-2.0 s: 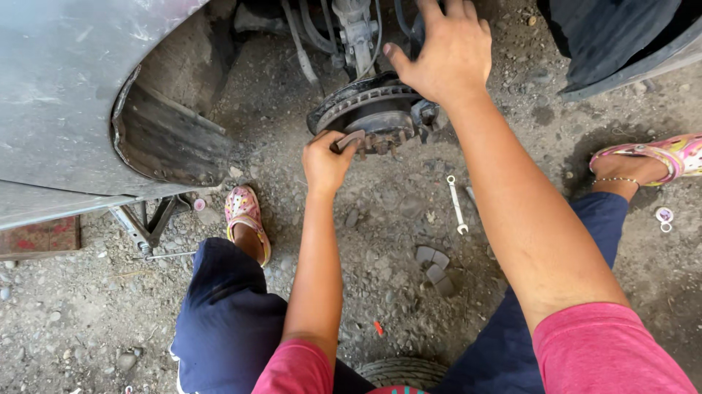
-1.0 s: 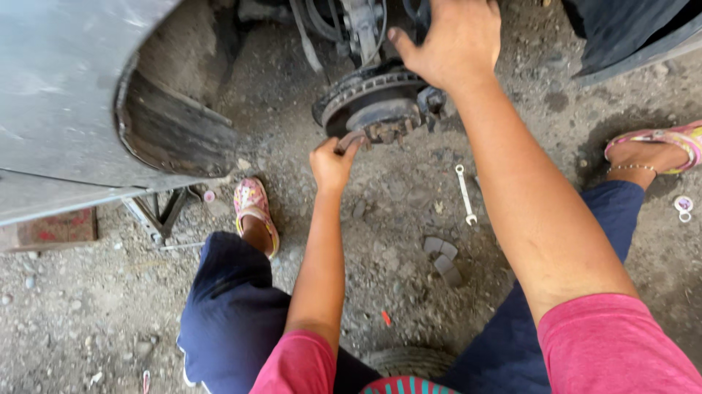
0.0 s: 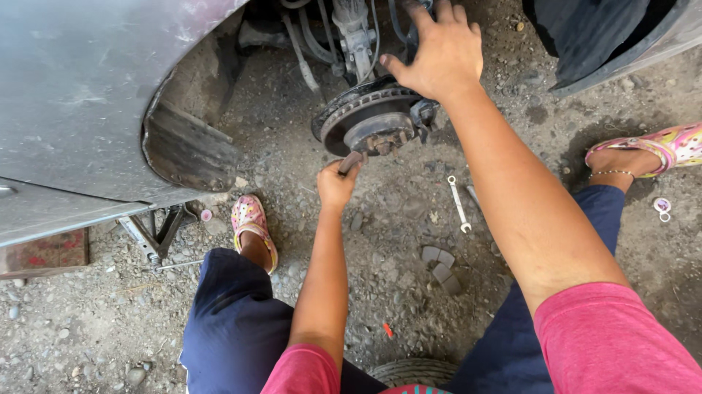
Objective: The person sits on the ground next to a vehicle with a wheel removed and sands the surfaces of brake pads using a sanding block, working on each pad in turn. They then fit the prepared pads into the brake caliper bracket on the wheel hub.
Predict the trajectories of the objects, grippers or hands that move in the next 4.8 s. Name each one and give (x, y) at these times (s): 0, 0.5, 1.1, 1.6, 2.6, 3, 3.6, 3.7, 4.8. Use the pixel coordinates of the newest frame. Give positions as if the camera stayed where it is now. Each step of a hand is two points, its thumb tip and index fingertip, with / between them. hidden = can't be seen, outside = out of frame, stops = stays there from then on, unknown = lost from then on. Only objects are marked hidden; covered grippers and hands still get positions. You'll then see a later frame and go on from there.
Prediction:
reddish-brown sandpaper piece: (351, 162) (351, 161) (352, 164) (356, 162) (316, 152) (335, 175) (323, 159) (328, 164) (331, 153)
left hand: (360, 161)/(352, 157) (372, 158)/(367, 157) (368, 159)/(366, 156) (375, 155)/(373, 156) (327, 146)/(324, 145) (345, 175)/(341, 176) (339, 159)/(334, 160) (342, 164)/(338, 163) (333, 153)/(329, 153)
right hand: (388, 62)/(412, 3) (389, 63)/(413, 16) (388, 59)/(410, 14) (389, 58)/(412, 13) (390, 58)/(413, 17) (389, 59)/(415, 28) (393, 56)/(416, 20) (393, 58)/(418, 28) (393, 56)/(412, 24)

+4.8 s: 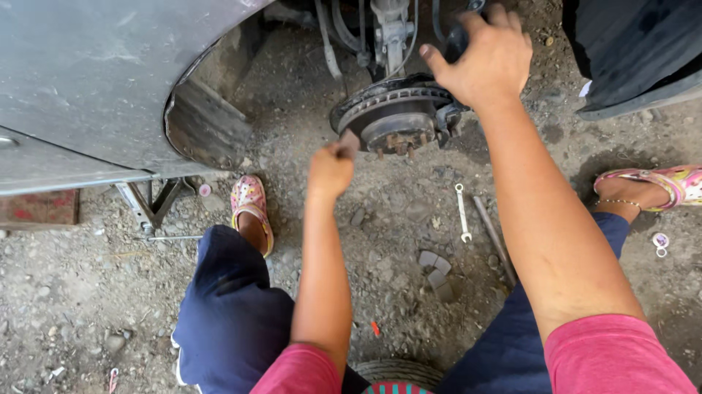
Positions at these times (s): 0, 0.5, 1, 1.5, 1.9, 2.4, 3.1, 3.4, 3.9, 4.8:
reddish-brown sandpaper piece: (348, 144) (384, 162) (330, 105) (382, 163) (362, 138) (366, 155) (351, 147) (359, 166) (348, 135) (366, 156)
left hand: (349, 145)/(345, 144) (388, 154)/(393, 144) (324, 130)/(331, 124) (385, 156)/(389, 147) (366, 143)/(370, 134) (373, 152)/(379, 149) (355, 152)/(356, 139) (359, 160)/(369, 152) (343, 142)/(353, 126) (367, 146)/(367, 143)

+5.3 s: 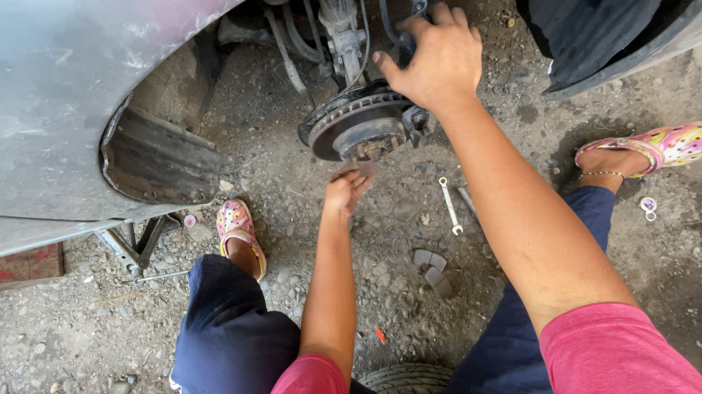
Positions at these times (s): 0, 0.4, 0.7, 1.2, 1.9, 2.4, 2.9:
reddish-brown sandpaper piece: (360, 171) (343, 167) (333, 157) (345, 161) (336, 159) (373, 167) (346, 168)
left hand: (357, 163)/(361, 156) (337, 168)/(340, 161) (343, 161)/(348, 155) (343, 168)/(342, 156) (337, 162)/(337, 155) (373, 161)/(373, 152) (347, 162)/(353, 150)

